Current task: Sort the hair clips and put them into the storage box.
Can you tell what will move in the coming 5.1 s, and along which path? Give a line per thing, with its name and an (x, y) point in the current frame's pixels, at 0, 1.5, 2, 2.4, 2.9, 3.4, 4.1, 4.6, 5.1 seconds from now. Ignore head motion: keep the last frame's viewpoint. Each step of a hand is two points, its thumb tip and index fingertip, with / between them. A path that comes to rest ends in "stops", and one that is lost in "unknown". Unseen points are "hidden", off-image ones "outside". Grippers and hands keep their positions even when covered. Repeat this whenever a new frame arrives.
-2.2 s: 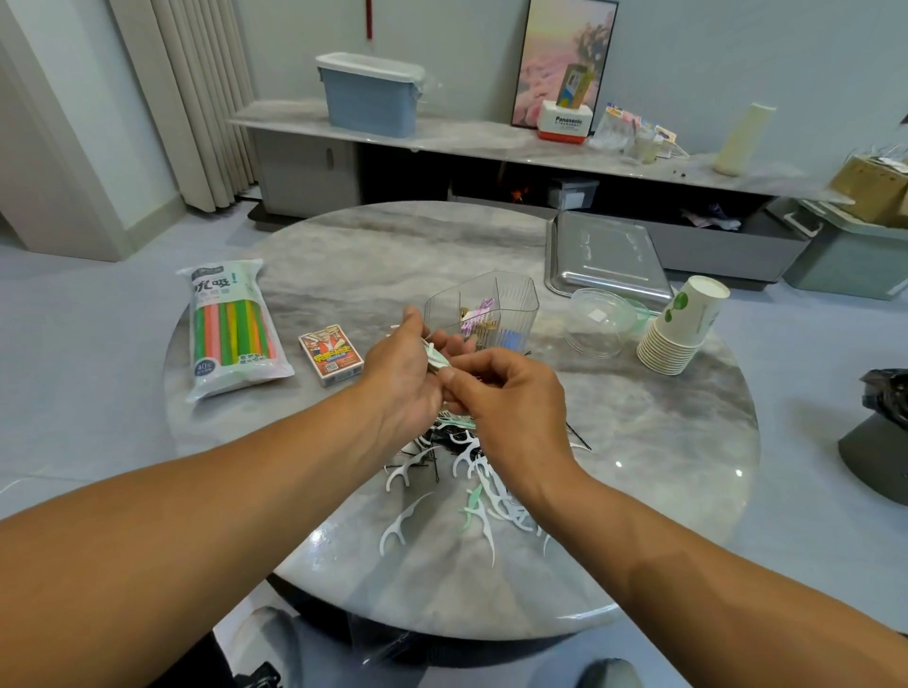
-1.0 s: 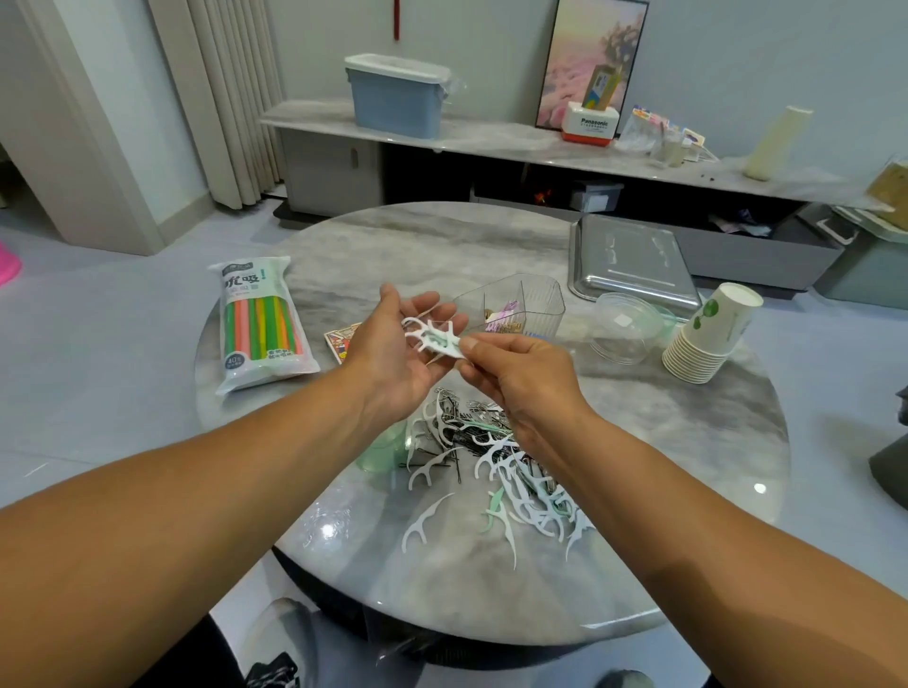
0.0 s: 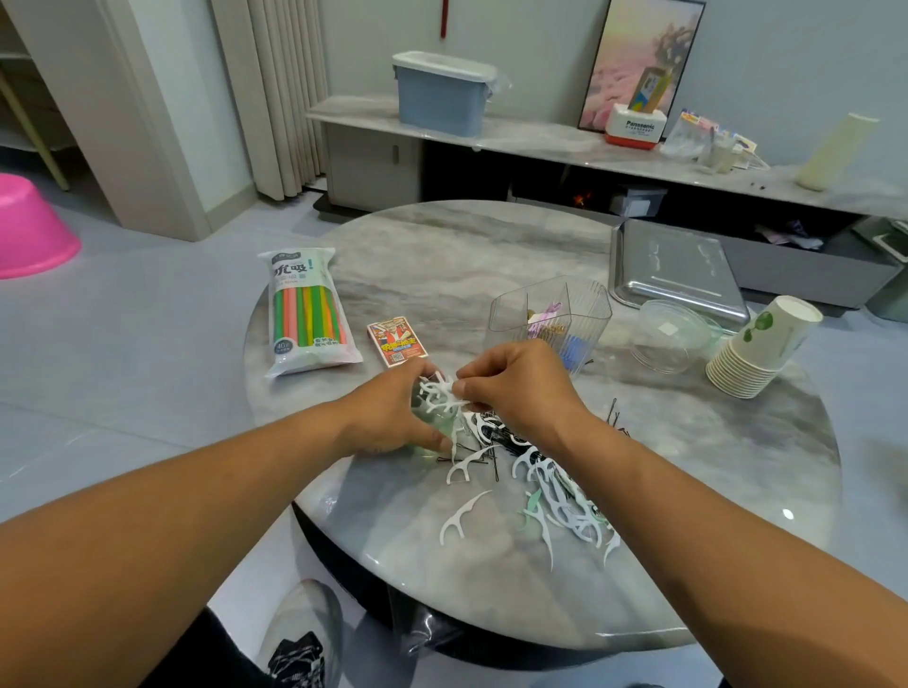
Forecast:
translucent green plastic cup: (430, 421) (430, 397) (467, 391) (456, 385) (413, 399) (405, 398) stops
left hand: (454, 450)/(445, 379) (446, 429)/(445, 321) (491, 437)/(485, 298) (475, 429)/(471, 319) (435, 423)/(423, 351) (525, 428)/(537, 394) (592, 501)/(580, 465) (561, 430)/(556, 427) (563, 385)/(560, 394)
right hand: (458, 392)/(463, 384) (521, 388)/(519, 393) (460, 380)/(455, 363) (490, 334)/(484, 341) (590, 454)/(604, 440) (644, 513)/(623, 482) (592, 493)/(622, 492) (612, 483)/(626, 471) (629, 437)/(631, 432)

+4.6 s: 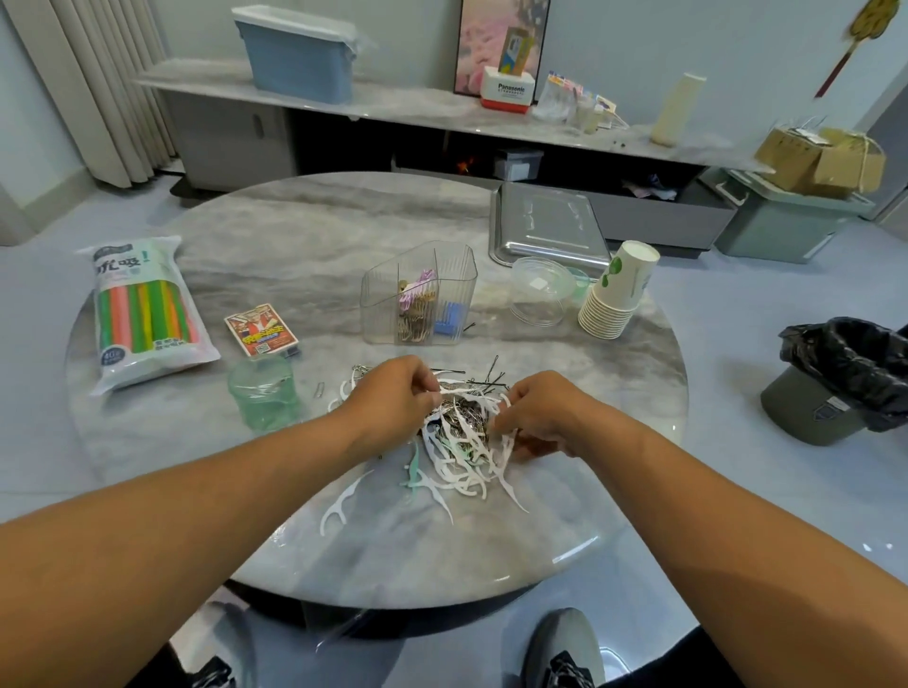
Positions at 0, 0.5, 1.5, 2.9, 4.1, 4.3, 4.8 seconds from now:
bunch of white floss picks: hidden hidden (445, 415) (391, 436) (402, 429) (416, 436) (441, 450)
left hand: (439, 396)/(434, 394) (430, 352)/(434, 361) (442, 438)/(473, 397) (391, 384)/(415, 414) (397, 378)/(433, 409) (401, 371)/(459, 421) (422, 363)/(499, 436)
right hand: (493, 438)/(504, 424) (496, 392)/(499, 387) (437, 399)/(441, 383) (445, 468)/(495, 436) (486, 390)/(485, 388) (482, 393)/(480, 393) (476, 426)/(463, 422)

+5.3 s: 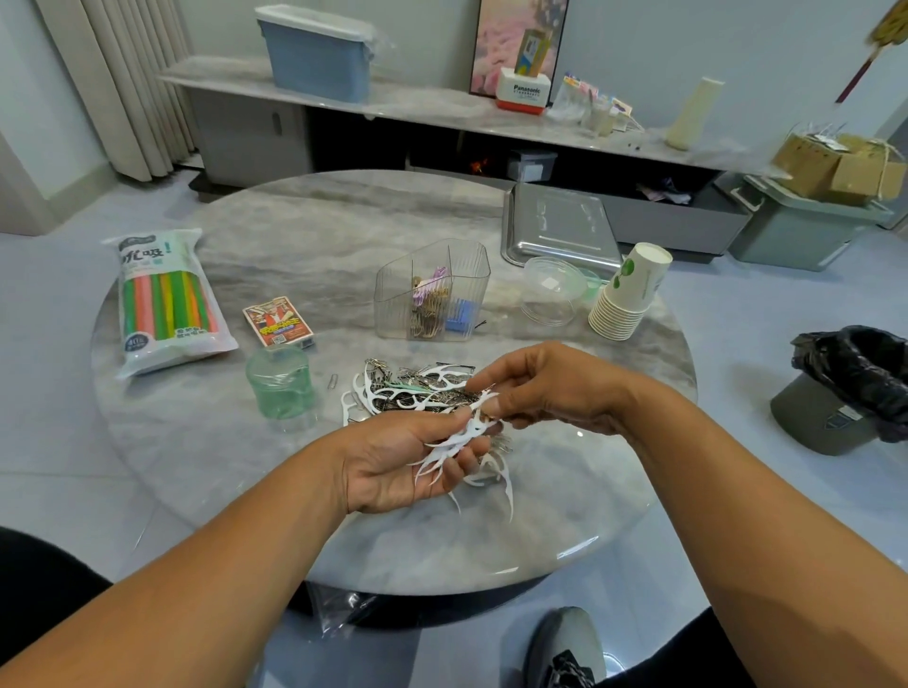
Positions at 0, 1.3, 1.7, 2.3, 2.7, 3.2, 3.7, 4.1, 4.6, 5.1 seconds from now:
bunch of white floss picks: (454, 443) (447, 432) (446, 427) (438, 443) (422, 428) (405, 385) (402, 384) (416, 385) (414, 320) (395, 338)
left hand: (475, 417)/(498, 438) (466, 396)/(496, 403) (470, 384)/(490, 407) (477, 395)/(483, 403) (444, 374)/(453, 376) (395, 351)/(417, 362) (385, 339)/(415, 353) (402, 341)/(457, 363) (340, 298)/(322, 282) (336, 399)/(256, 323)
right hand: (490, 410)/(474, 393) (486, 398)/(460, 392) (463, 378)/(457, 372) (448, 375)/(438, 369) (436, 364)/(423, 332) (414, 402)/(412, 387) (400, 407)/(418, 365) (417, 386)/(411, 368) (434, 332)/(437, 333) (418, 346)/(421, 341)

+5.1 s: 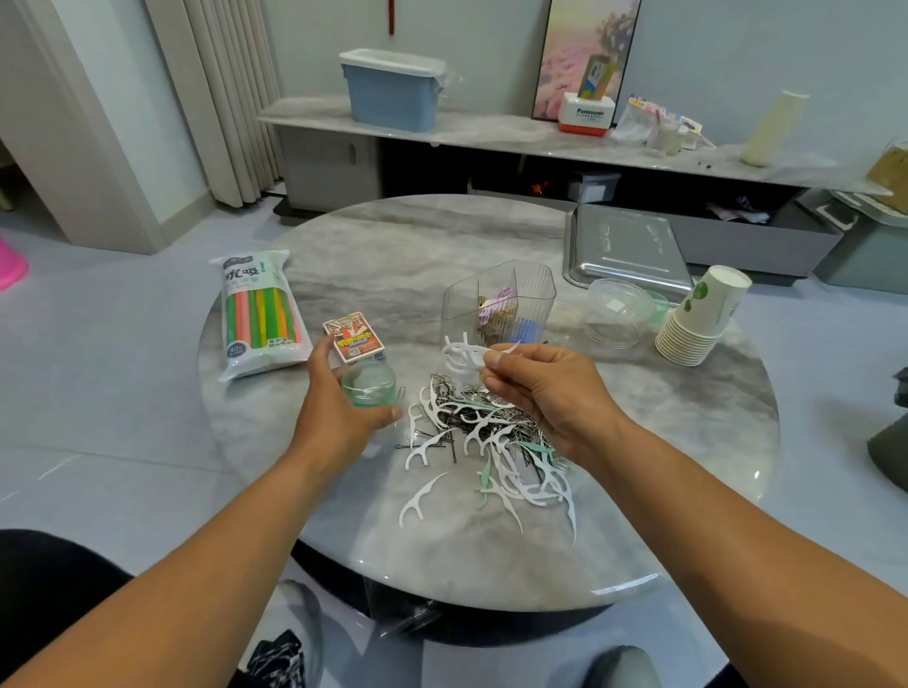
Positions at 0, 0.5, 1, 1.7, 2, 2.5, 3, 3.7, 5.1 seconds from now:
translucent green plastic cup: (369, 386) (406, 371) (434, 384) (373, 382) (365, 388) (362, 400) stops
bunch of white floss picks: (465, 355) (455, 363) (448, 382) (374, 384) hidden hidden hidden hidden hidden
left hand: (406, 409)/(338, 336) (395, 403)/(408, 334) (440, 415)/(446, 345) (404, 402)/(361, 356) (406, 403)/(345, 349) (482, 451)/(481, 410) (492, 465)/(479, 438) (503, 443)/(501, 450) (524, 416)/(541, 393)
right hand: (487, 363)/(489, 359) (477, 365)/(477, 361) (452, 388)/(459, 389) (526, 399)/(521, 403) (546, 465)/(577, 457) (484, 497)/(523, 421) (522, 474)/(537, 447) (559, 432)/(571, 430) (537, 395)/(533, 395)

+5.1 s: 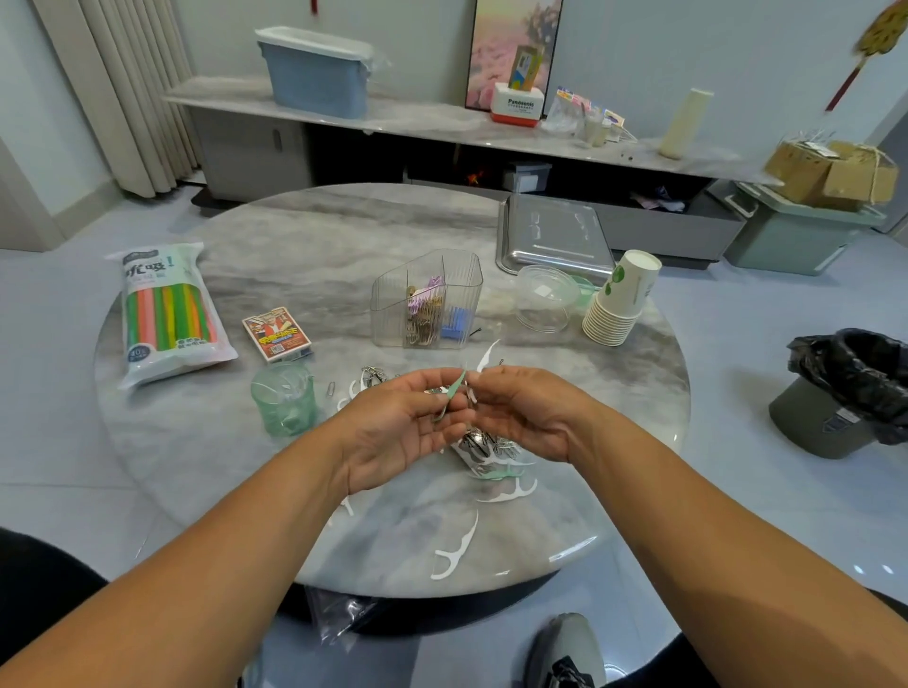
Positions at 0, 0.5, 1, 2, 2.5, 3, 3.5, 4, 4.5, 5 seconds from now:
small bunch of green and white floss picks: (453, 392) (457, 411) (430, 405) (397, 399) (401, 412) (415, 410) (424, 407) (432, 403) (430, 407) (437, 445)
left hand: (451, 404)/(467, 380) (441, 435)/(460, 411) (398, 361)/(439, 400) (397, 373)/(420, 388) (399, 376)/(424, 397) (451, 449)/(432, 433) (447, 408)/(426, 422) (449, 421)/(456, 426) (448, 426)/(457, 425) (439, 363)/(493, 449)
right hand: (464, 382)/(461, 382) (485, 370)/(492, 365) (457, 371)/(452, 369) (491, 504)/(492, 447) (497, 453)/(503, 441) (493, 449)/(492, 435) (507, 406)/(510, 402) (488, 401)/(480, 387) (486, 412)/(482, 407) (461, 424)/(452, 410)

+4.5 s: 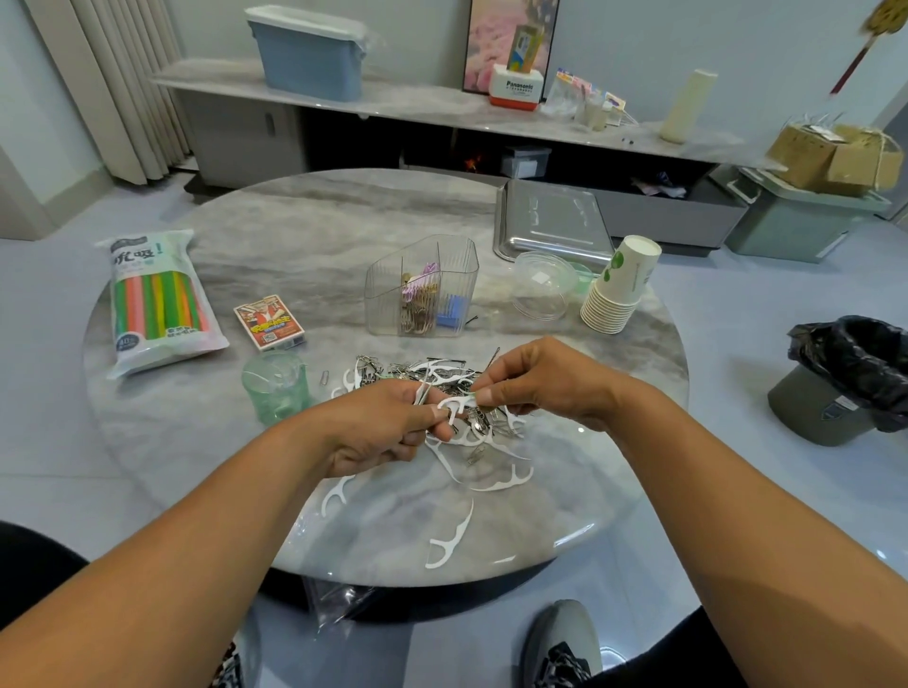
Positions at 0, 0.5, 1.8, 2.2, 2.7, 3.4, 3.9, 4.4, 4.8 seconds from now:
translucent green plastic cup: (277, 386) (277, 386) (277, 386) (277, 386) (277, 386) (277, 386) (288, 347) (319, 340) (314, 341)
small bunch of green and white floss picks: (424, 396) (431, 434) (388, 396) (352, 367) (327, 354) (356, 313) (348, 306) (331, 321) (328, 336)
left hand: (443, 414)/(451, 414) (432, 351)/(488, 438) (371, 337)/(413, 362) (333, 297)/(376, 366) (338, 250)/(343, 356) (293, 342)/(265, 294) (300, 383)/(304, 318) (348, 378)/(340, 304) (356, 376)/(336, 302)
right hand: (481, 401)/(477, 396) (455, 413)/(447, 399) (444, 347)/(442, 360) (373, 364)/(376, 362) (332, 330)/(331, 337) (374, 302)/(376, 301) (369, 296)/(367, 294) (342, 319)/(343, 316) (325, 333)/(326, 319)

